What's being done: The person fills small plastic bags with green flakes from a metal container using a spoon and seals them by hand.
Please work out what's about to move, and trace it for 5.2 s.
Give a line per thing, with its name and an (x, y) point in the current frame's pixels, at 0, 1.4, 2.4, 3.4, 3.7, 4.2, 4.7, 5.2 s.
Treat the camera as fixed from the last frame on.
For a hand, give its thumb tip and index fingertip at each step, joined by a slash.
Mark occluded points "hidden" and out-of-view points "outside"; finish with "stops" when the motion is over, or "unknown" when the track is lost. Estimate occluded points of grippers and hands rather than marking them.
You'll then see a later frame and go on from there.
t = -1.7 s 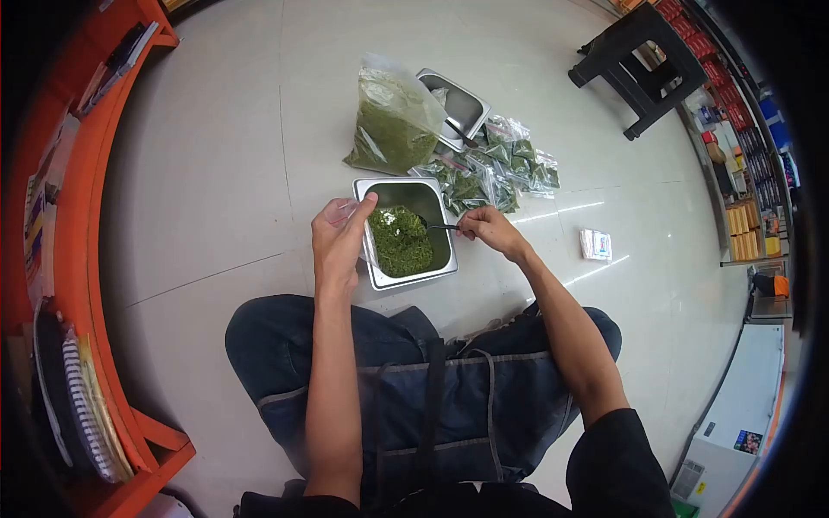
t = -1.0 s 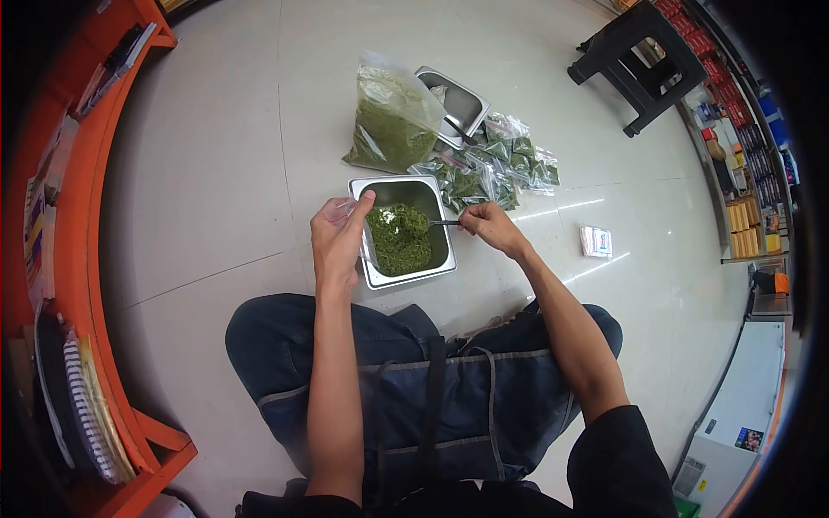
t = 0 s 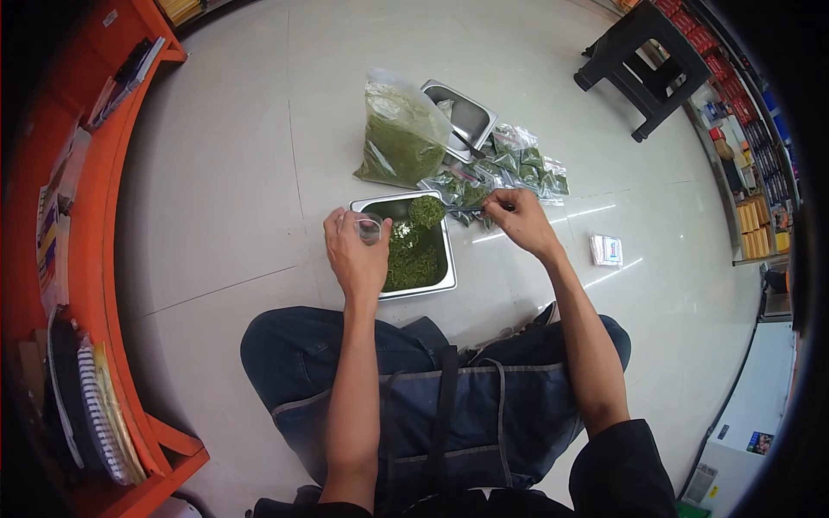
black long-handled spoon: (456, 208) (443, 225) (443, 225) hidden hidden hidden hidden hidden
small clear zip bag: (368, 232) (405, 235) (397, 233) (427, 225) (428, 231) stops
left hand: (385, 220)/(363, 220) (427, 237)/(408, 226) (390, 208)/(386, 203) (414, 216)/(415, 213) (425, 226)/(423, 219) (430, 227)/(428, 220) (431, 231)/(426, 224) (434, 236)/(429, 231)
right hand: (487, 207)/(489, 213) (480, 228)/(465, 218) (439, 220)/(445, 207) (451, 215)/(451, 212) (451, 220)/(450, 217) (451, 224)/(451, 218) (446, 231)/(445, 226) (449, 234)/(449, 228)

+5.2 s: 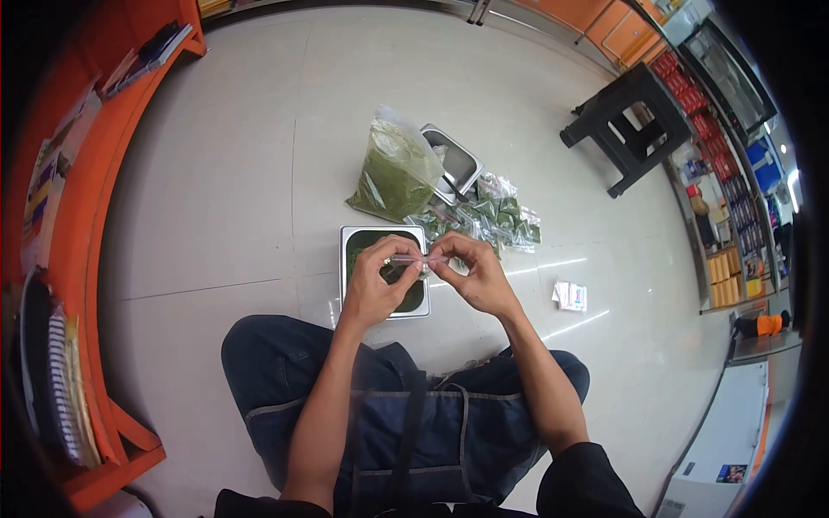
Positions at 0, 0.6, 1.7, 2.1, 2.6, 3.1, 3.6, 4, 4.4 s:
small clear zip bag: (414, 265) (422, 270) (429, 262) (418, 262) (416, 260) (427, 251) (511, 222) hidden hidden
left hand: (419, 265)/(416, 259) (420, 267)/(419, 264) (409, 260)/(408, 254) (407, 261)/(402, 252) (394, 250)/(379, 230) (409, 254)/(397, 232) (367, 225)/(380, 236) (376, 229)/(382, 231) (375, 229)/(382, 232)
right hand: (433, 264)/(433, 259) (438, 269)/(439, 261) (448, 259)/(450, 254) (446, 268)/(443, 263) (453, 254)/(453, 248) (448, 247)/(451, 241) (527, 221)/(522, 212) (549, 286)/(556, 271) (557, 287)/(564, 277)

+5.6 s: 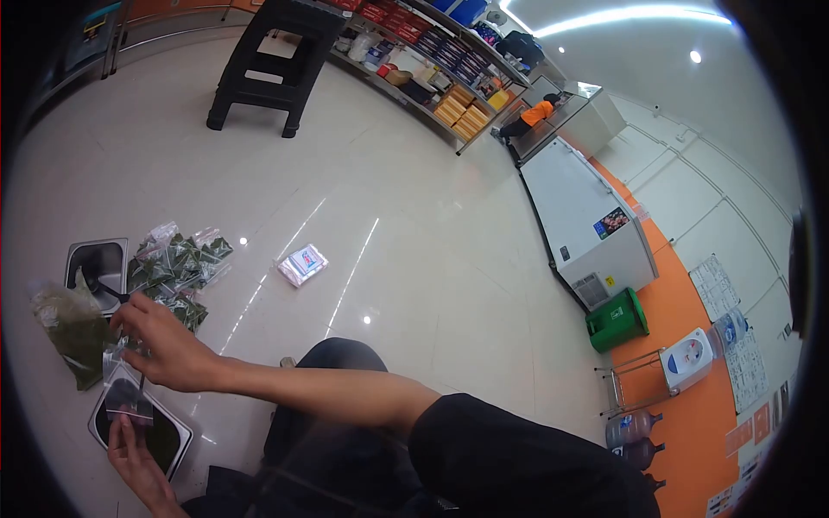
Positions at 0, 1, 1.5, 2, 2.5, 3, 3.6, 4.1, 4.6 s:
small clear zip bag: (129, 407) (121, 418) (120, 419) (116, 421) (121, 426) (128, 416) (139, 403) (130, 406) (125, 396)
left hand: (121, 421)/(121, 409) (123, 418)/(132, 424) (122, 419)/(126, 422) (122, 424)/(110, 413) (126, 421)/(128, 413) (135, 415)/(138, 408) (130, 404)/(136, 405) (135, 413)/(146, 422) (158, 443)/(130, 426)
right hand: (127, 348)/(126, 339) (144, 426)/(145, 418) (141, 418)/(152, 415) (138, 427)/(143, 414) (143, 423)/(145, 413) (151, 424)/(144, 413) (140, 406)/(138, 404) (139, 405)/(129, 409) (140, 396)/(136, 394)

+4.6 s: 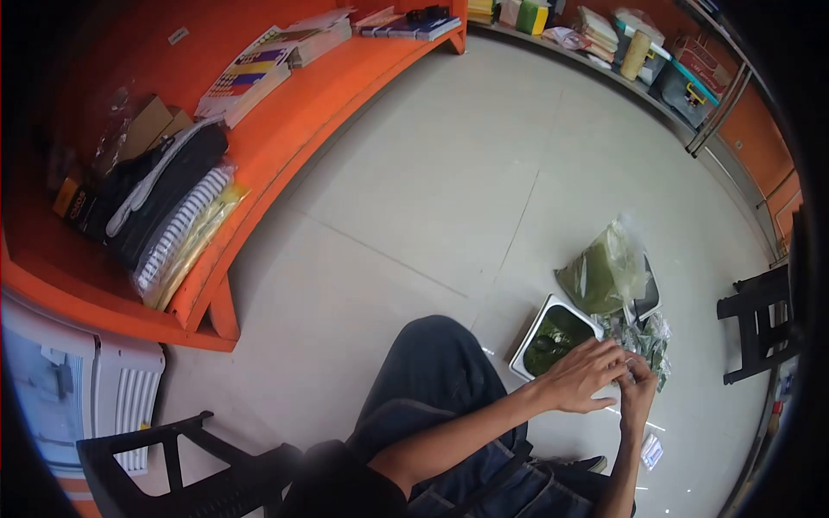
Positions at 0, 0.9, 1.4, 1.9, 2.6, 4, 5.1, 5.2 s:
black long-handled spoon: hidden hidden (584, 362) (594, 365) (591, 380) (594, 370) stops
small clear zip bag: (624, 364) (597, 373) (542, 336) (552, 345) (563, 352) (546, 334) stops
left hand: (605, 398)/(614, 373) (589, 375)/(597, 364) (574, 332)/(555, 331) (584, 335)/(570, 334) (592, 341)/(582, 340) (575, 330)/(558, 325) stops
right hand: (615, 371)/(614, 366) (598, 380)/(595, 375) (584, 370)/(583, 371) (585, 377)/(585, 379) (588, 389)/(586, 388) (600, 378)/(597, 384) stops

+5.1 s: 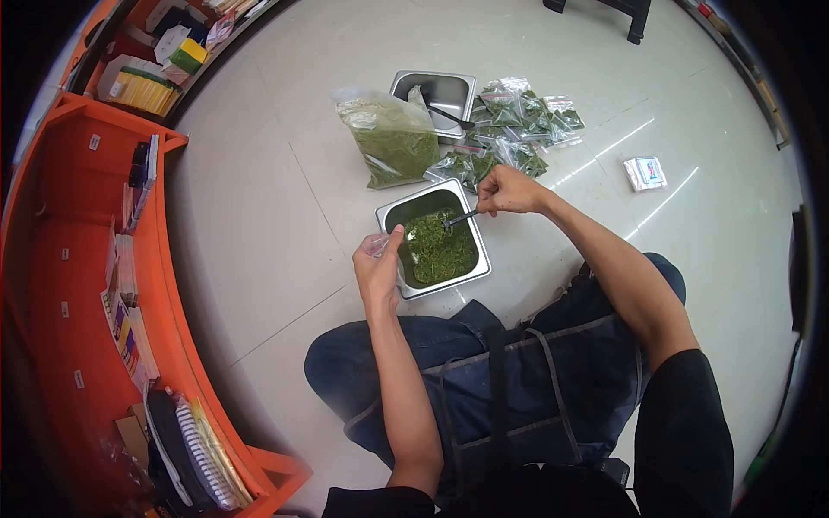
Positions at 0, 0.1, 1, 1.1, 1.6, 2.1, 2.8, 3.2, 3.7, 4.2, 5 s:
black long-handled spoon: (461, 218) (462, 217) (444, 203) (444, 205) (447, 211) (440, 220) (453, 208) (463, 180) hidden hidden hidden
small clear zip bag: (385, 254) (384, 254) (395, 238) (398, 237) (408, 234) (410, 234) (408, 231) (393, 240) (419, 228) (427, 218) (435, 224)
left hand: (400, 228)/(394, 238) (400, 228)/(394, 238) (407, 236)/(390, 227) (407, 239)/(391, 224) (414, 239)/(398, 222) (430, 229)/(408, 221) (434, 225)/(412, 223) (405, 214)/(396, 220) (392, 213)/(411, 208) (409, 214)/(411, 208) (423, 219)/(421, 209)
right hand: (480, 210)/(490, 213) (479, 210)/(489, 213) (481, 190)/(484, 188) (478, 194)/(482, 190) (476, 200)/(481, 193) (467, 222)/(473, 216) (494, 211)/(499, 207) (501, 175)/(506, 173) (426, 218)/(427, 205) (439, 194)/(444, 196) (438, 211)/(442, 206)

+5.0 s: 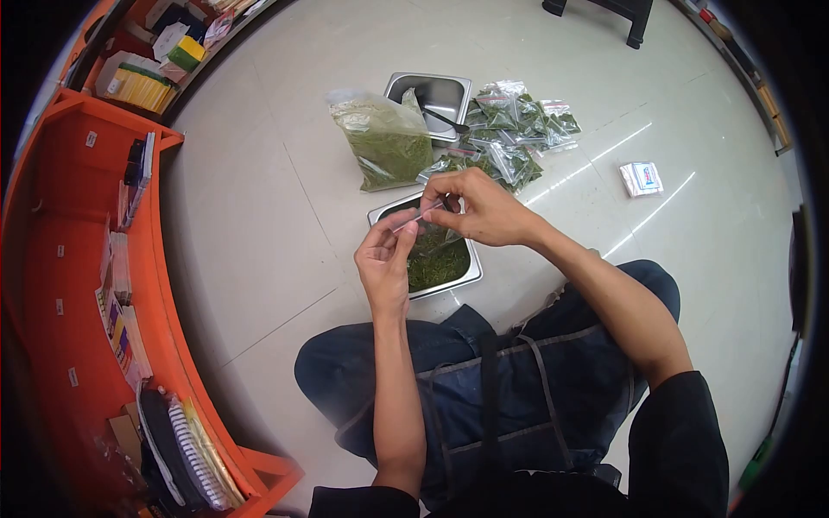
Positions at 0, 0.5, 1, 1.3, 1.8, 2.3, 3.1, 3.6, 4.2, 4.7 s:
small clear zip bag: (426, 229) (420, 231) (417, 241) (423, 241) (428, 234) (428, 228) (423, 239) (614, 19) hidden hidden
left hand: (414, 224)/(412, 214) (407, 226)/(404, 220) (417, 231)/(412, 222) (415, 233)/(413, 225) (415, 226)/(417, 215) (405, 224)/(409, 218) (414, 230)/(412, 230) (373, 221)/(378, 215) (355, 222)/(372, 224) (368, 218)/(385, 225)
right hand: (429, 217)/(434, 211) (431, 219)/(436, 211) (428, 234)/(432, 225) (428, 231)/(431, 220) (430, 227)/(437, 218) (447, 203)/(448, 197) (436, 229)/(437, 221) (637, 48)/(645, 48) (610, 143)/(616, 131) (626, 175)/(627, 169)

